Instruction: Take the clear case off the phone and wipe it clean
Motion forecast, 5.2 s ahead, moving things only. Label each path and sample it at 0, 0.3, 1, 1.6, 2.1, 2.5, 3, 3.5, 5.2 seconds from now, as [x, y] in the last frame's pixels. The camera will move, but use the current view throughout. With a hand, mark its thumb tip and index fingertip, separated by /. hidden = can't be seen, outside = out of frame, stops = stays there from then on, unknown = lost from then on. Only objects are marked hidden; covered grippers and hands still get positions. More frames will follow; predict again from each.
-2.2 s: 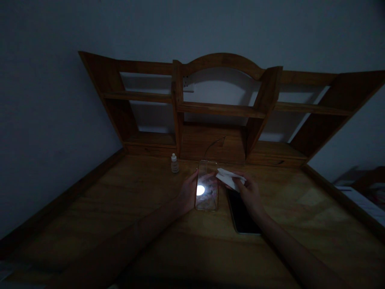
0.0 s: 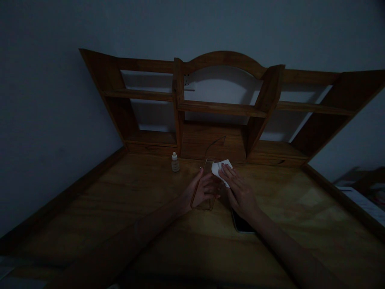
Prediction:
white tissue: [221, 171] [221, 172] [216, 179] [211, 194] [208, 206] [209, 208] [205, 209] [206, 208] [209, 209]
left hand: [203, 169]/[217, 177] [203, 169]/[218, 175] [205, 170]/[214, 168] stops
right hand: [227, 186]/[219, 171] [226, 188]/[216, 173] [221, 192]/[214, 181] [216, 201]/[209, 198] [211, 210]/[206, 213] [212, 206]/[206, 214] [210, 208]/[209, 222] [211, 202]/[200, 204] [215, 216]/[206, 213]

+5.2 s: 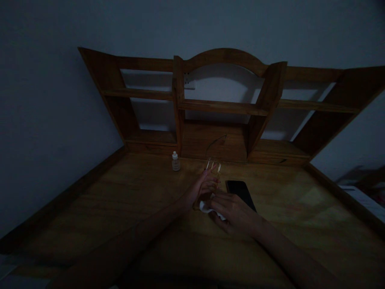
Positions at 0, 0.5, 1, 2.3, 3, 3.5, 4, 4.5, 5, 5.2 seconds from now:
white tissue: [210, 209] [213, 193] [216, 182] [227, 173] [224, 174] [217, 183] [212, 192] [232, 176] [236, 174] [241, 172]
left hand: [208, 170]/[216, 167] [207, 170]/[215, 167] [209, 171]/[217, 168] [209, 171]/[217, 170] [208, 170]/[215, 167] [206, 168]/[214, 166] [204, 167]/[212, 167] [204, 167]/[213, 167] [204, 168]/[218, 171] [205, 169]/[220, 174]
right hand: [216, 215]/[206, 212] [219, 203]/[211, 195] [222, 194]/[215, 185] [237, 185]/[224, 170] [225, 190]/[216, 177] [220, 197]/[212, 189] [217, 205]/[209, 198] [241, 174]/[238, 173] [244, 172]/[240, 170] [249, 171]/[245, 169]

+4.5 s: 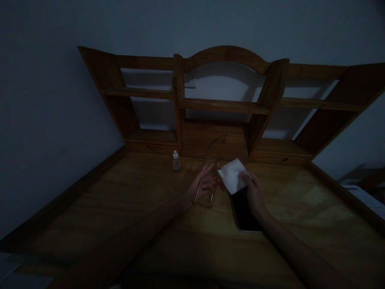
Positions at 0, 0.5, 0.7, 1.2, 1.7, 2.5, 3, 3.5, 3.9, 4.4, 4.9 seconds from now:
clear phone case: [208, 182] [209, 183] [210, 184] [203, 186] [213, 194] stops
white tissue: [233, 176] [238, 174] [242, 171] [241, 171] [241, 171] [225, 167] [222, 170] [222, 169] [221, 171] [221, 173] [214, 178]
left hand: [205, 167]/[214, 166] [205, 168]/[219, 170] [206, 169]/[221, 173] [199, 165]/[218, 174] [218, 185]/[221, 176] [221, 198]/[221, 175] [221, 195]/[219, 167] [221, 194]/[217, 166] [220, 200]/[219, 168] [219, 203]/[222, 171] [217, 197]/[221, 187]
right hand: [242, 173]/[239, 172] [245, 171]/[242, 169] [250, 170]/[246, 168] [249, 170]/[245, 169] [249, 171]/[245, 169] [230, 181]/[223, 169] [227, 184]/[218, 172] [226, 184]/[218, 171] [224, 188]/[216, 174] [227, 184]/[220, 174] [220, 195]/[210, 181]

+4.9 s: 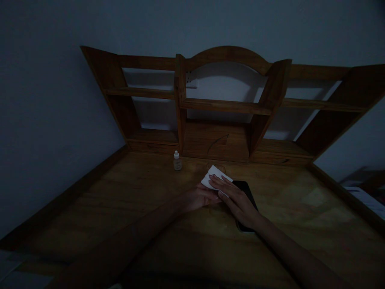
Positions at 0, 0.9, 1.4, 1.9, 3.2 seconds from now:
clear phone case: [217, 193] [218, 196] [213, 188] hidden [218, 183]
white tissue: [215, 178] [216, 178] [217, 178] [212, 193] [225, 187]
left hand: [218, 198]/[222, 187] [213, 203]/[222, 186] [204, 183]/[216, 167] unknown

